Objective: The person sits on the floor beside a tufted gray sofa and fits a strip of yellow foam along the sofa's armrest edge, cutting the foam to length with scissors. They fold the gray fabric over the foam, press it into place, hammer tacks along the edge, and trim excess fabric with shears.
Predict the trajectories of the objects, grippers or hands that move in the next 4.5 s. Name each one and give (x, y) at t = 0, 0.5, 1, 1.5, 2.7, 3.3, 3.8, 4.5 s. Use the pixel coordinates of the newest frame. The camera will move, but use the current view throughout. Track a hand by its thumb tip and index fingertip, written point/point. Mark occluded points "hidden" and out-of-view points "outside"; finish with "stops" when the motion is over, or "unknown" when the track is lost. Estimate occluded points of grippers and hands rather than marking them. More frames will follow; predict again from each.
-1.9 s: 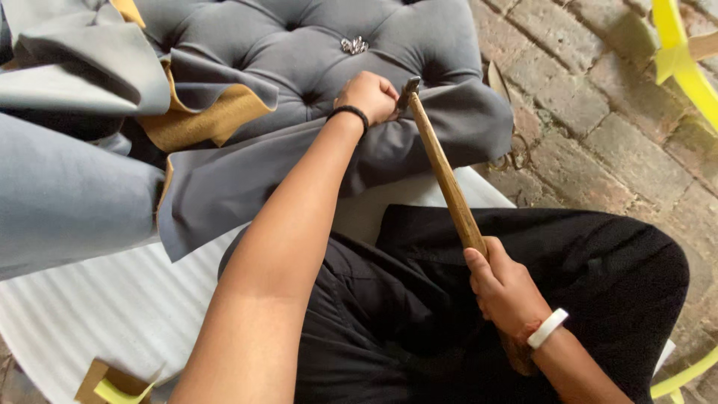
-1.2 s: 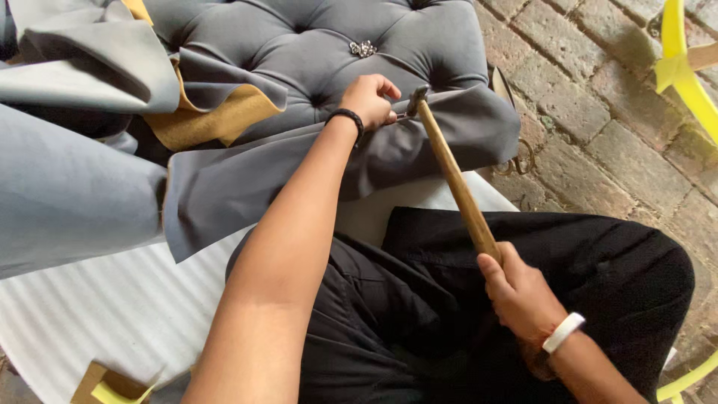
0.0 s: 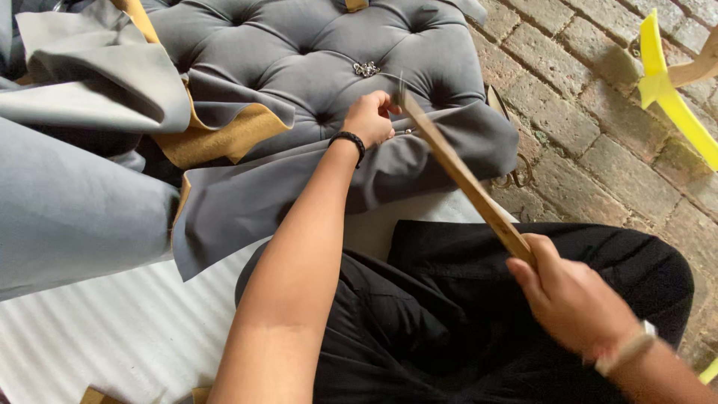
wooden-handled hammer: (494, 219) (538, 208) (545, 110) (521, 113) stops
gray fabric strip: (359, 177) (360, 176) (345, 170) (342, 170) (342, 171) (342, 169) (356, 159) (364, 158)
left hand: (389, 131)/(394, 113) (389, 125)/(396, 110) (413, 187)/(411, 125) (444, 151)/(437, 109) (445, 162)/(435, 115) (378, 188)/(393, 131) (264, 155)/(257, 145) (247, 170)/(240, 167)
right hand: (509, 261)/(521, 242) (550, 236)/(552, 243) (541, 132)/(566, 128) (466, 114)/(477, 130) (468, 129)/(476, 111) (413, 183)/(399, 126) (399, 142)/(400, 132) (285, 162)/(288, 151)

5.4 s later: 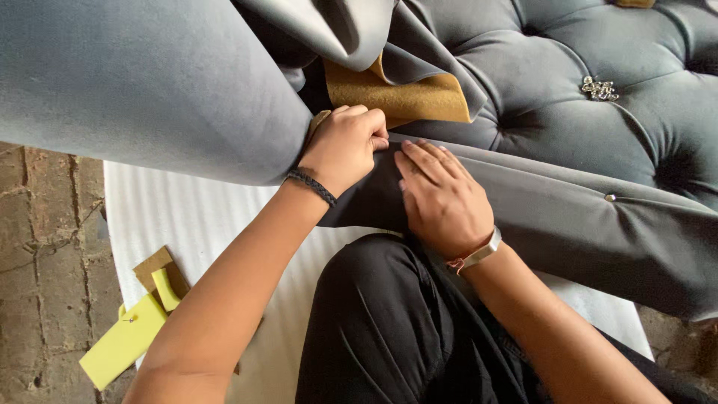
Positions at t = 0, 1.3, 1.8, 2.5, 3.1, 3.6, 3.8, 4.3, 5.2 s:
gray fabric strip: (522, 219) (547, 216) (548, 216) (540, 218) (524, 210) (524, 205) (526, 206) (522, 200) (519, 184)
silver upholstery tack: hidden hidden hidden hidden hidden (599, 82) (626, 90) (509, 126) (504, 110)
left hand: (384, 139)/(375, 138) (382, 134)/(381, 133) (381, 130)/(381, 131) (383, 135)/(386, 137) (379, 140)/(387, 138) (385, 136)/(390, 135) (387, 134)/(392, 133) (385, 135)/(396, 134) (390, 123)/(392, 118)
right hand: (403, 185)/(397, 154) (387, 198)/(386, 144) (392, 200)/(403, 147) (374, 211)/(391, 149) (602, 107)/(616, 88) (602, 82)/(608, 78) (632, 74)/(637, 74) (529, 117)/(526, 108) (494, 117)/(495, 112)

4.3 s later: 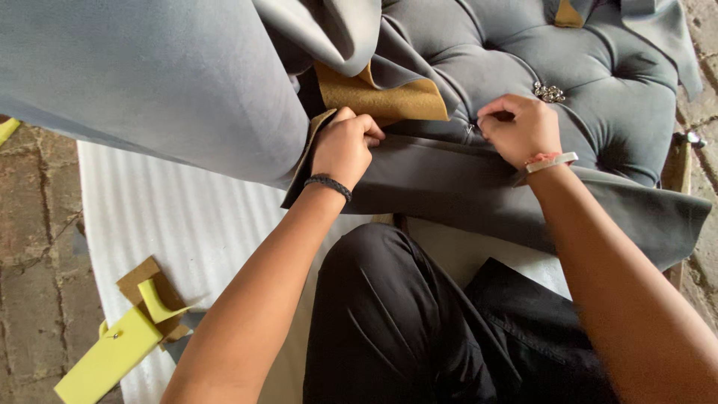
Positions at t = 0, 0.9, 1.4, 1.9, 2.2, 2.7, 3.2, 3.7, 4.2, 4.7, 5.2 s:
wooden-handled hammer: (684, 183) (684, 183) (684, 183) (684, 183) (684, 183) (684, 183) (684, 183) (684, 183) (703, 221) outside (603, 205)
gray fabric strip: (488, 189) (484, 177) (499, 176) (513, 195) (511, 198) (512, 196) (504, 195) (503, 198) (491, 193) (452, 195) (497, 187)
silver upholstery tack: (472, 128) (467, 115) (469, 115) (391, 134) (392, 139) (384, 136) (380, 139) (372, 144) (360, 137) (352, 144) (373, 133)
left hand: (367, 138)/(377, 137) (371, 127)/(373, 123) (371, 124)/(373, 119) (378, 138)/(382, 133) (382, 139)/(384, 131) (377, 141)/(380, 132) (381, 147)/(378, 135) (372, 147)/(368, 139) (359, 141)/(357, 136) (353, 148)/(349, 140) (374, 136)/(371, 130)
right hand: (488, 120)/(485, 112) (459, 121)/(459, 117) (475, 108)/(468, 110) (397, 135)/(392, 138) (395, 137)/(394, 142) (386, 134)/(394, 144) (381, 138)/(387, 146) (656, 204)/(652, 204) (606, 224)/(616, 223) (680, 257)/(677, 265) (575, 245)/(562, 229)

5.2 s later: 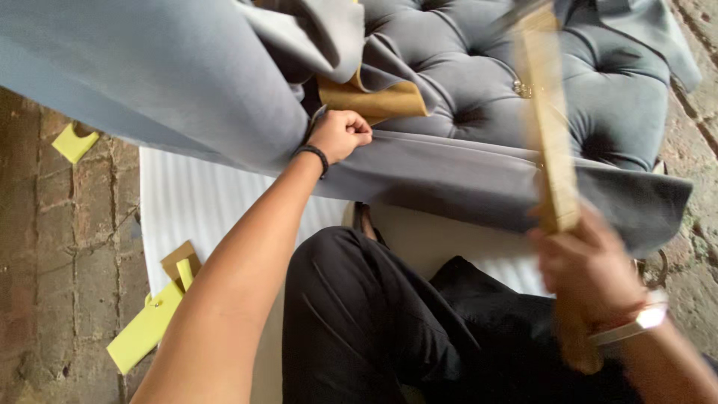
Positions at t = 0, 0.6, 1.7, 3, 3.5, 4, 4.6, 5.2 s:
wooden-handled hammer: (555, 180) (474, 202) (465, 197) (470, 186) (482, 174) (478, 184) (479, 191) (560, 65)
gray fabric strip: (488, 182) (497, 182) (499, 182) (501, 179) (511, 176) (508, 177) (503, 177) (475, 176)
left hand: (371, 138)/(369, 133) (380, 143)/(375, 134) (372, 137)/(371, 131) (366, 132)/(365, 122) (357, 124)/(362, 119) (354, 124)/(359, 120) (355, 126)/(360, 123) (363, 190)/(369, 160)
right hand: (553, 229)/(543, 216) (491, 222)/(501, 230) (485, 222)/(493, 223) (487, 217)/(499, 229) (490, 209)/(494, 220) (490, 208)/(490, 222) (489, 220)/(498, 229) (550, 85)/(592, 79)

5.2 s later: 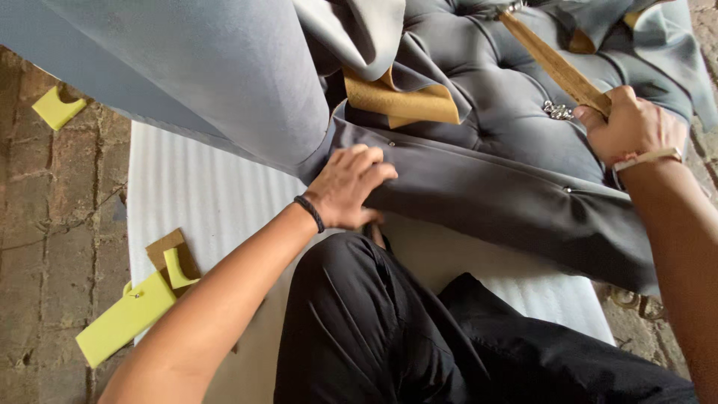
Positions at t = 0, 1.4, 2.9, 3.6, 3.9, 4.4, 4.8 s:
wooden-handled hammer: (583, 92) (593, 124) stops
gray fabric strip: (494, 196) (510, 192) (508, 203) (494, 211) (494, 199) (485, 201) (479, 200)
left hand: (375, 197)/(386, 167) (393, 183)/(400, 165) (362, 176)/(362, 175) (336, 182)/(331, 190) (355, 193)/(362, 180) (488, 211)/(491, 211) (468, 231)/(471, 236)
right hand: (573, 111)/(613, 110) (410, 140)/(413, 115) (391, 193)/(396, 188) (519, 243)/(500, 220) (523, 216)/(506, 208) (564, 247)/(543, 224) (566, 278)/(542, 263)

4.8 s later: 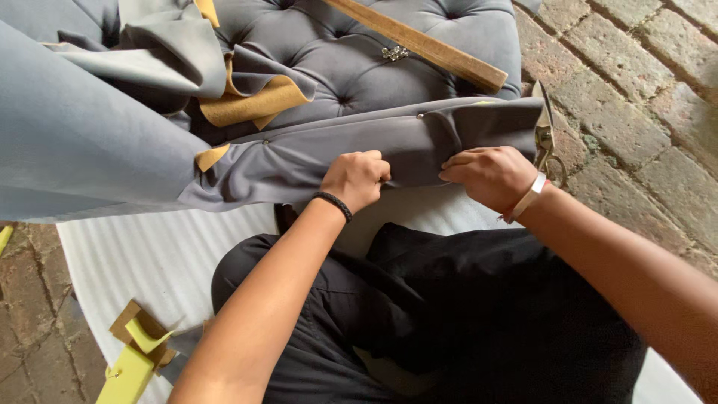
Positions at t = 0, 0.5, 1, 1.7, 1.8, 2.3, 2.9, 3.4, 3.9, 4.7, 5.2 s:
large metal shears: (544, 135) (544, 135) (544, 135) (544, 135) (553, 138) (574, 158) (550, 204) (527, 188) (516, 173) (452, 159) (419, 163)
left hand: (378, 177)/(383, 180) (374, 178)/(379, 181) (376, 177)/(380, 182) (375, 180)/(381, 182) (389, 183)/(385, 186) (427, 171)/(428, 183) (436, 170)/(439, 181) (440, 176)/(443, 192) (450, 177)/(450, 179) (400, 168)/(406, 177) (389, 179)/(395, 188)
right hand: (467, 177)/(443, 174) (510, 119)/(523, 120) (519, 93)/(533, 99) (525, 129)/(540, 141) (530, 149)/(547, 159) (561, 178)/(576, 193) (585, 234)/(581, 218) (568, 227)/(585, 218) (563, 206)/(587, 199) (501, 182)/(532, 172) (466, 188)/(493, 175)

